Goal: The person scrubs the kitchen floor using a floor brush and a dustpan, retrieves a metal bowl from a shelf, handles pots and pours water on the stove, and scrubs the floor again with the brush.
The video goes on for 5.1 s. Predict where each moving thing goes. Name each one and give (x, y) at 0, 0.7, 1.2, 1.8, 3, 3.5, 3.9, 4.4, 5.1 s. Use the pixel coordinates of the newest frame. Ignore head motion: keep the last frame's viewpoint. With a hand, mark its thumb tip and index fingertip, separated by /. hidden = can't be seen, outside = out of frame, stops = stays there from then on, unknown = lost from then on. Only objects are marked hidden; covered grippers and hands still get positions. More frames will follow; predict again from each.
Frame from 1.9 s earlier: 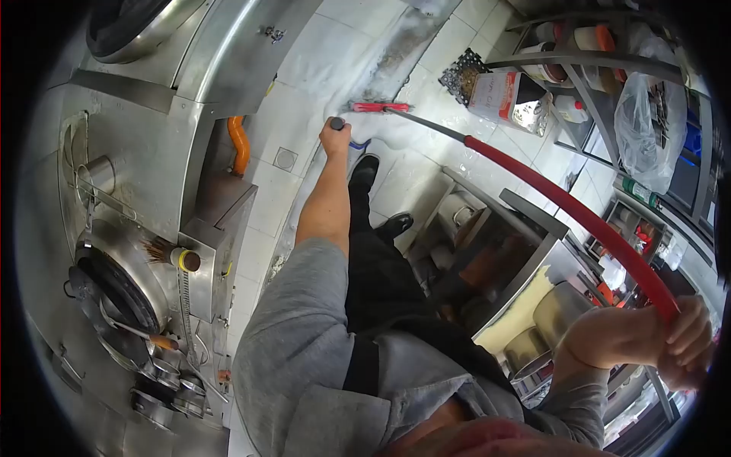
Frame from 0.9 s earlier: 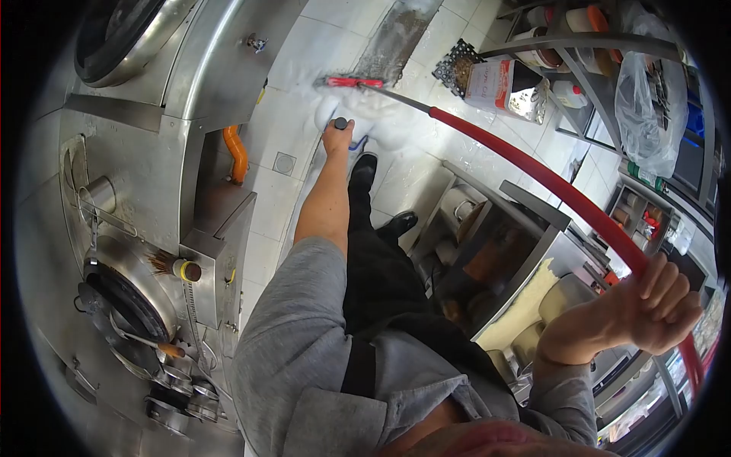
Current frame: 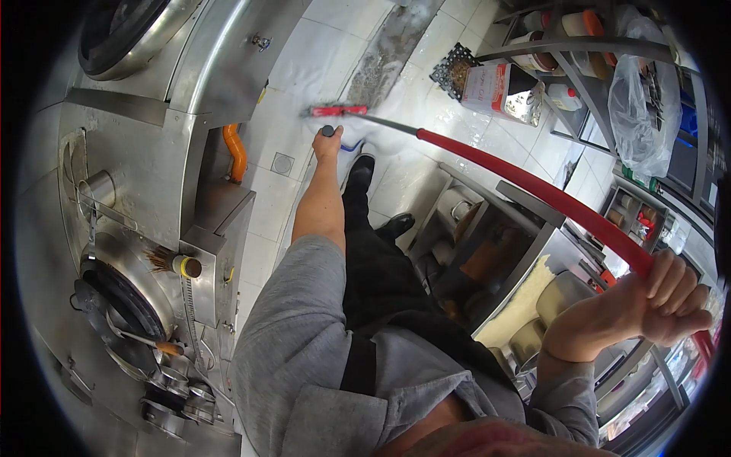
red long-handled floor brush: (428, 136) (437, 42) (413, 139) (562, 226) (643, 200) (617, 191) (661, 276) (652, 271) (651, 231)
blue dustpan with long gray handle: (347, 145) (345, 144) (346, 144) (385, 70) (372, 116) (397, 101) (414, 111) (522, 132) (640, 169)
left hand: (340, 128)/(328, 132) (336, 131)/(324, 133) (339, 132)/(330, 132) (334, 117)/(328, 111) (293, 146)/(283, 141) (305, 140)/(295, 133) (323, 132)/(312, 124) (443, 92)/(436, 80) (627, 122)/(625, 114)

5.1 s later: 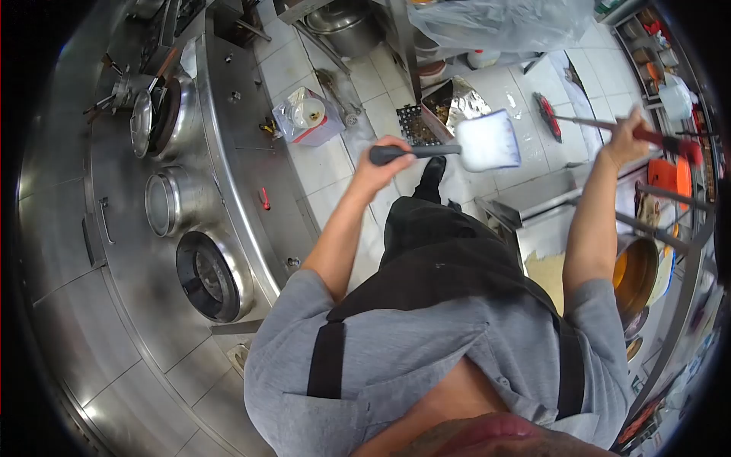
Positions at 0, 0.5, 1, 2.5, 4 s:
red long-handled floor brush: (605, 126) (607, 94) (627, 106) (685, 106) hidden
blue dustpan with long gray handle: (487, 142) (548, 15) (625, 51) hidden hidden
left hand: (412, 159)/(407, 153) (492, 79)/(488, 74) (536, 57)/(533, 52) (628, 28)/(624, 26) unknown
right hand: (634, 108)/(627, 115) (655, 102)/(649, 110) (640, 116)/(633, 122) unknown

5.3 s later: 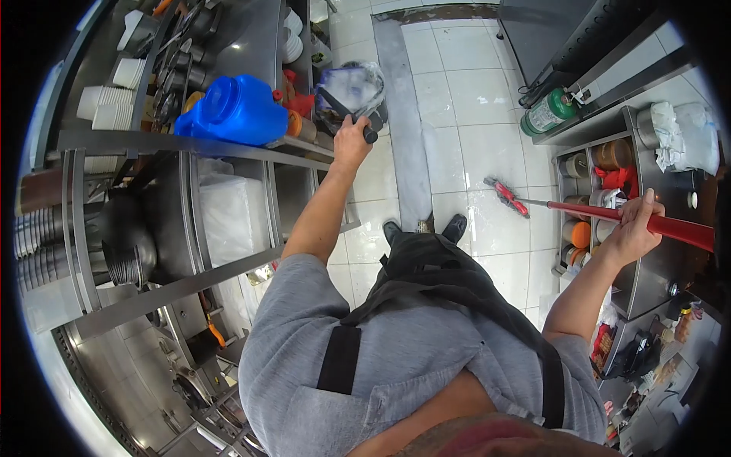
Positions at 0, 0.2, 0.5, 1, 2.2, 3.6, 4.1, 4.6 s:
red long-handled floor brush: (563, 207) (538, 206) (496, 195) (401, 162) (247, 243) hidden hidden hidden
blue dustpan with long gray handle: (343, 89) (301, 114) (212, 181) (322, 193) (288, 303) hidden hidden hidden
left hand: (365, 136)/(367, 124) (347, 136)/(344, 129) (315, 178)/(305, 176) (339, 189)/(332, 189) (374, 331)/(373, 330) (127, 400)/(122, 391) (129, 382)/(123, 374) (189, 326)/(192, 327)
right hand: (649, 191)/(640, 211) (630, 182)/(624, 204) (602, 149)/(597, 177) (481, 110)/(496, 145) (290, 301)/(293, 297) (110, 363)/(111, 368) (107, 347)/(107, 351) (98, 301)/(93, 293)

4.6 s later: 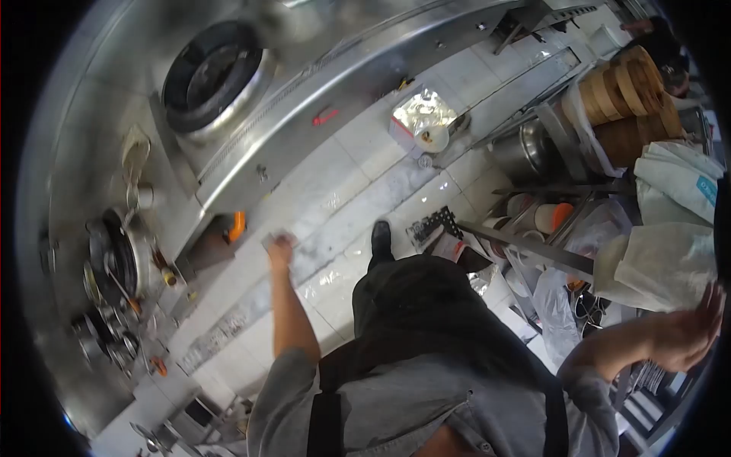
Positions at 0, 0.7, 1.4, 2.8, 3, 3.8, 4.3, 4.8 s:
left hand: (282, 235)/(278, 234) (422, 86)/(423, 82) (431, 137)/(428, 139) (452, 202)/(450, 200) (438, 195)/(438, 190) (462, 252)/(462, 245) (533, 352)/(531, 348) (550, 395)/(549, 392)

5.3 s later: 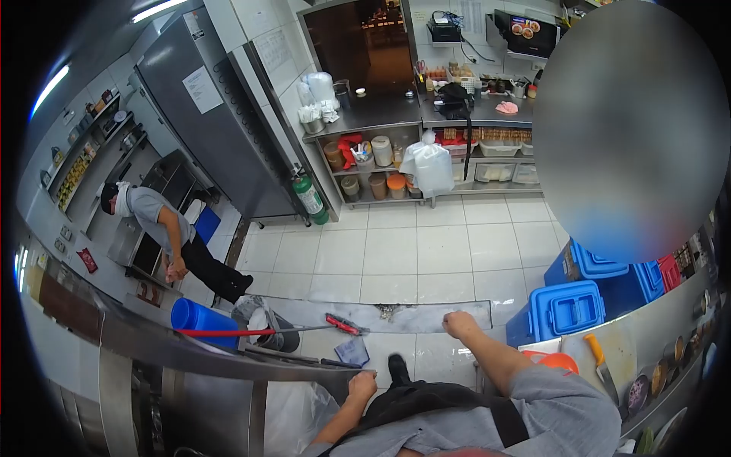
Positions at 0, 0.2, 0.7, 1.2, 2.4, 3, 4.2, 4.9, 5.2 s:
left hand: (373, 377)/(374, 376) (369, 363)/(370, 362) (353, 299)/(354, 301) (264, 285)/(264, 285) (324, 334)/(322, 342) (314, 319)/(316, 323) (405, 385)/(405, 388) (367, 349)/(362, 353) (353, 346)/(350, 345)
right hand: (445, 324)/(448, 323) (426, 315)/(428, 315) (464, 290)/(467, 291) (457, 254)/(462, 257) (404, 258)/(409, 260) (420, 263)/(429, 264) (400, 263)/(405, 260) (424, 261)/(429, 260) (415, 267)/(419, 268)

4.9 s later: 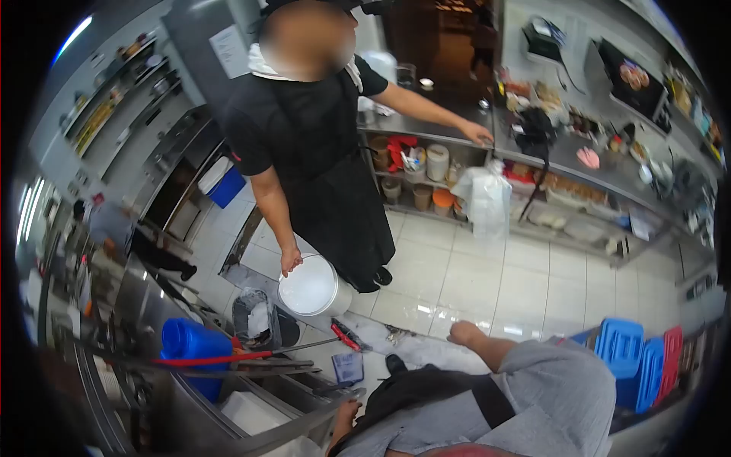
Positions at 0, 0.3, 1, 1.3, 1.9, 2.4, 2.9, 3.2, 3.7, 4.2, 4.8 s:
red long-handled floor brush: (257, 355) (257, 355) (257, 355) (257, 355) (257, 355) (264, 356) (286, 278) (349, 187) (415, 144) (483, 147) (562, 160)
left hand: (362, 404)/(356, 402) (349, 390)/(346, 387) (345, 372)/(345, 373) (347, 362)/(344, 363) (354, 353)/(351, 350) (274, 354)/(269, 363) (304, 270)/(303, 276) (359, 190)/(352, 199) (407, 190)/(403, 192) (467, 193)/(465, 193) (557, 191)/(557, 192)
right hand: (451, 338)/(456, 336) (439, 344)/(442, 344) (446, 371)/(452, 372) (460, 372)/(465, 374) (455, 359)/(463, 363) (419, 320)/(431, 324) (419, 265)/(426, 268) (399, 145)/(399, 153) (455, 77)/(463, 75) (500, 74)/(504, 84) (551, 112)/(557, 114)

